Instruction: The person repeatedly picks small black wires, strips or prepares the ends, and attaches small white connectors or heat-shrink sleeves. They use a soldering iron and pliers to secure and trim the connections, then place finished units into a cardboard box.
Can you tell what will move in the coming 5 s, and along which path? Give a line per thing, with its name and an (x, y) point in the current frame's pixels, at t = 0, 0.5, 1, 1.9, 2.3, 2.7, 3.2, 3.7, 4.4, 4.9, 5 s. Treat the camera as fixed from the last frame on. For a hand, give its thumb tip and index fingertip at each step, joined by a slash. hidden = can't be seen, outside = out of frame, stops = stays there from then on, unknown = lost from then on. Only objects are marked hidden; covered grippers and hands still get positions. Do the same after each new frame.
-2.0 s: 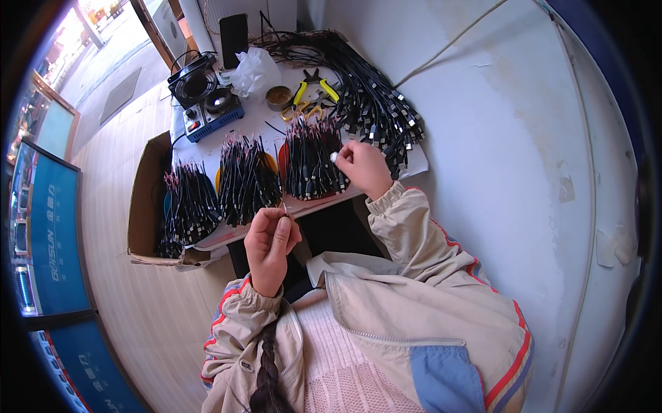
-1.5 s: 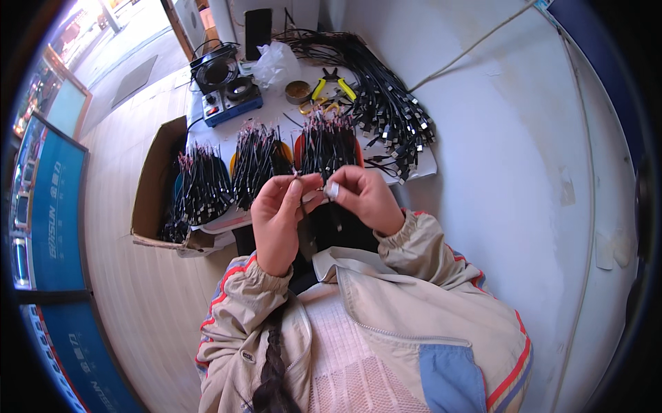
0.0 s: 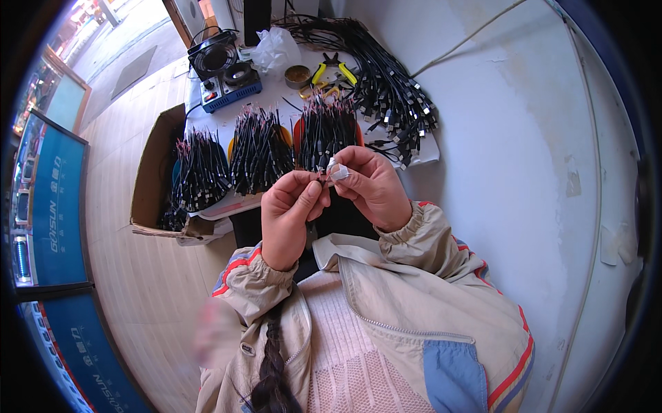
black multi-lead cable with stripped ends: (321, 181) (321, 183) (289, 176) (279, 187) (267, 196) (247, 202) (264, 203) (267, 206) (268, 204) (271, 184) (272, 183)
yellow-handled wire stripper pliers: (332, 66) (332, 66) (332, 66) (368, 184) (304, 307) (325, 219) (323, 228) (325, 228) (355, 170) (331, 59) (325, 62)
left hand: (314, 183)/(323, 180) (315, 187)/(324, 184) (286, 179)/(290, 177) (279, 189)/(283, 191) (267, 197)/(270, 200) (248, 207)/(255, 206) (271, 208)/(277, 206) (275, 208)/(280, 207) (274, 208)/(278, 204) (263, 186)/(273, 186) (264, 184)/(275, 184)
right hand: (342, 166)/(333, 164) (340, 174)/(331, 158) (351, 78)/(355, 77) (401, 172)/(374, 170) (387, 312)/(291, 302) (357, 261)/(315, 207) (355, 257)/(309, 222) (350, 256)/(314, 218) (370, 190)/(338, 168) (333, 66)/(346, 53) (324, 66)/(336, 51)

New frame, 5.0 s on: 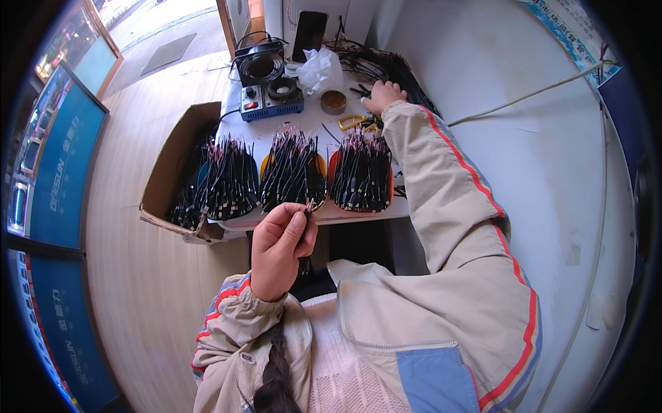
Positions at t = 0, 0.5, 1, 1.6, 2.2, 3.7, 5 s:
black multi-lead cable with stripped ends: (308, 214) (340, 240) (350, 253) (343, 224) (303, 183) (319, 229) (324, 228)
long black USB cable: hidden hidden hidden (435, 138) (331, 224) (338, 300) (343, 291)
left hand: (300, 214)/(311, 216) (331, 238)/(342, 237) (346, 253)/(355, 247) (340, 227)/(349, 230) (286, 172)/(305, 165) (314, 237)/(320, 228) (316, 234)/(318, 226)
right hand: (365, 99)/(379, 86) (355, 236)/(339, 219) (358, 240)/(347, 235) (441, 142)/(441, 142) (339, 264)/(349, 259) (341, 220)/(329, 216) (337, 229)/(335, 219)

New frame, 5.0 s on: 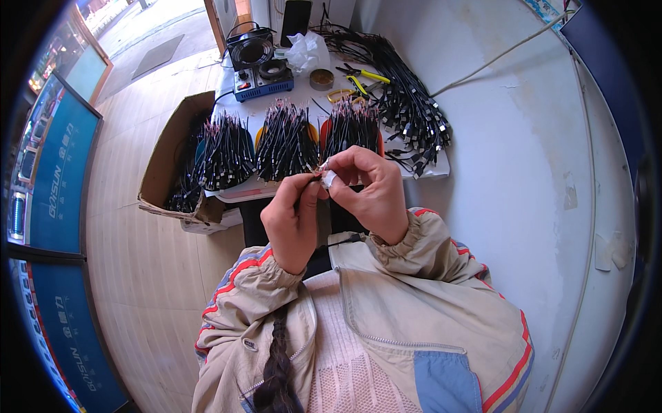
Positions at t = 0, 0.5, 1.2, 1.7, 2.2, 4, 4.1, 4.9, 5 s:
black multi-lead cable with stripped ends: (318, 178) (326, 190) (336, 201) (334, 202) (330, 196) (331, 207) (333, 209) (323, 227) (323, 226)
long black USB cable: (341, 241) (341, 238) (342, 234) (343, 231) (338, 226) hidden hidden hidden hidden
left hand: (311, 184)/(312, 178) (318, 195)/(331, 192) (329, 204)/(341, 200) (331, 202)/(342, 200) (326, 201)/(334, 204) (323, 222)/(330, 205) (323, 220)/(331, 203) (315, 231)/(325, 227) (315, 230)/(326, 230)
right hand: (331, 177)/(328, 168) (342, 182)/(331, 171) (342, 188)/(334, 189) (337, 193)/(336, 177) (340, 173)/(334, 176) (342, 210)/(342, 208) (342, 207)/(338, 212) (343, 224)/(329, 204) (339, 230)/(328, 215)

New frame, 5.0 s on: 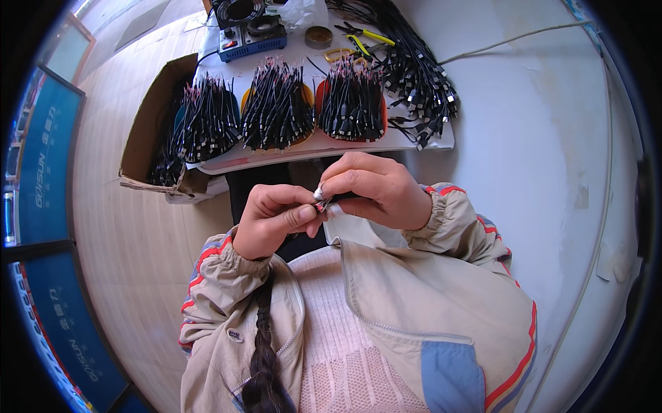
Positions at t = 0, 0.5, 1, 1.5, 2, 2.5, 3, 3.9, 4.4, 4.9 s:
black multi-lead cable with stripped ends: (320, 205) (310, 210) (324, 208) (323, 206) (317, 200) (335, 214) (338, 197) (311, 36) (319, 39) (276, 24)
left hand: (311, 210)/(324, 209) (300, 213)/(310, 205) (318, 210)/(324, 205) (315, 208)/(320, 201) (307, 199)/(317, 198) (324, 212)/(334, 211) (330, 201)/(336, 194) (312, 38)/(311, 37) (318, 39)/(319, 36) (273, 25)/(273, 22)
right hand: (338, 210)/(326, 193) (363, 166)/(361, 157) (337, 208)/(337, 195) (344, 206)/(343, 195) (342, 195)/(335, 186) (348, 215)/(347, 204) (348, 198)/(347, 184) (309, 175)/(262, 204) (314, 169)/(272, 205) (301, 187)/(279, 221)

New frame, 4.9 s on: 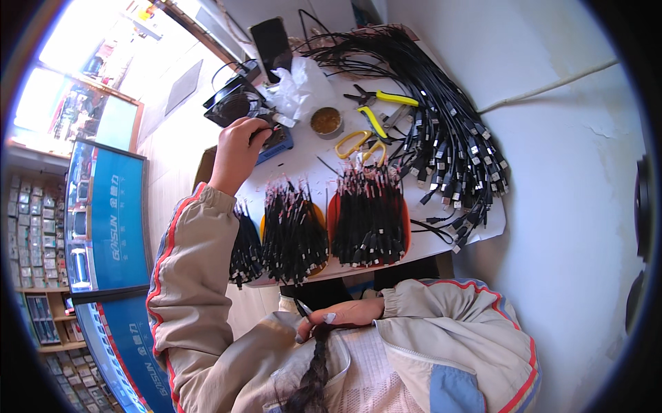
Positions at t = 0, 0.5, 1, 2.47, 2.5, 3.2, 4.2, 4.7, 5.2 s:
black multi-lead cable with stripped ends: (269, 129) (253, 127) (258, 128) (151, 233) (154, 230) hidden hidden hidden hidden
short black connector cable: hidden hidden hidden hidden hidden hidden (231, 226) (207, 251) (281, 342)
left hand: (266, 132)/(266, 128) (250, 134)/(250, 131) (255, 133)/(255, 132) (131, 207)/(134, 201) (134, 204)/(137, 200) (214, 215)/(211, 215) (229, 223)/(224, 226) (201, 237)/(196, 238) (292, 331)/(288, 328)
right hand: (318, 316)/(303, 338) (320, 318)/(300, 337) (328, 333)/(301, 337) (325, 314)/(314, 316) (326, 313)/(315, 314) (325, 311)/(313, 311) (337, 325)/(325, 325) (325, 332)/(315, 323) (278, 320)/(274, 308)

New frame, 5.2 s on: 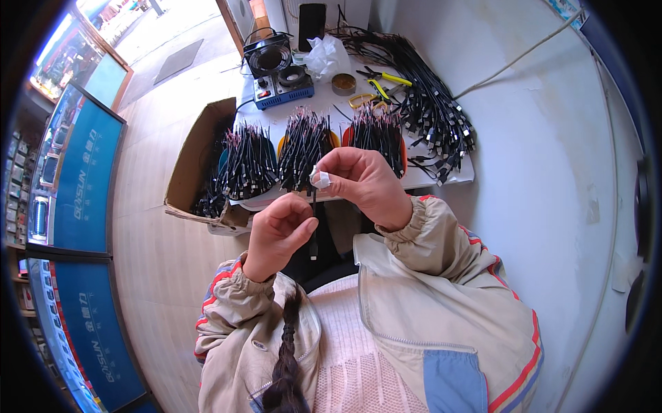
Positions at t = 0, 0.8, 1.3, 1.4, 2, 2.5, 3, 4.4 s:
short black connector cable: (313, 215) (313, 207) (284, 206) (286, 209) (289, 213) (291, 213) (299, 213) (358, 230)
short black connector cable: hidden hidden hidden hidden (313, 165) (311, 194) (307, 213) (359, 247)
left hand: (314, 221)/(310, 218) (305, 212)/(312, 209) (278, 199)/(284, 192) (280, 198)/(286, 193) (283, 200)/(289, 193) (285, 199)/(291, 193) (295, 196)/(303, 190) (351, 229)/(359, 223)
right hand: (321, 180)/(315, 174) (322, 197)/(318, 197) (307, 154)/(317, 152) (308, 153)/(319, 152) (311, 148)/(322, 153) (303, 154)/(318, 155) (310, 195)/(317, 190) (386, 207)/(381, 207)

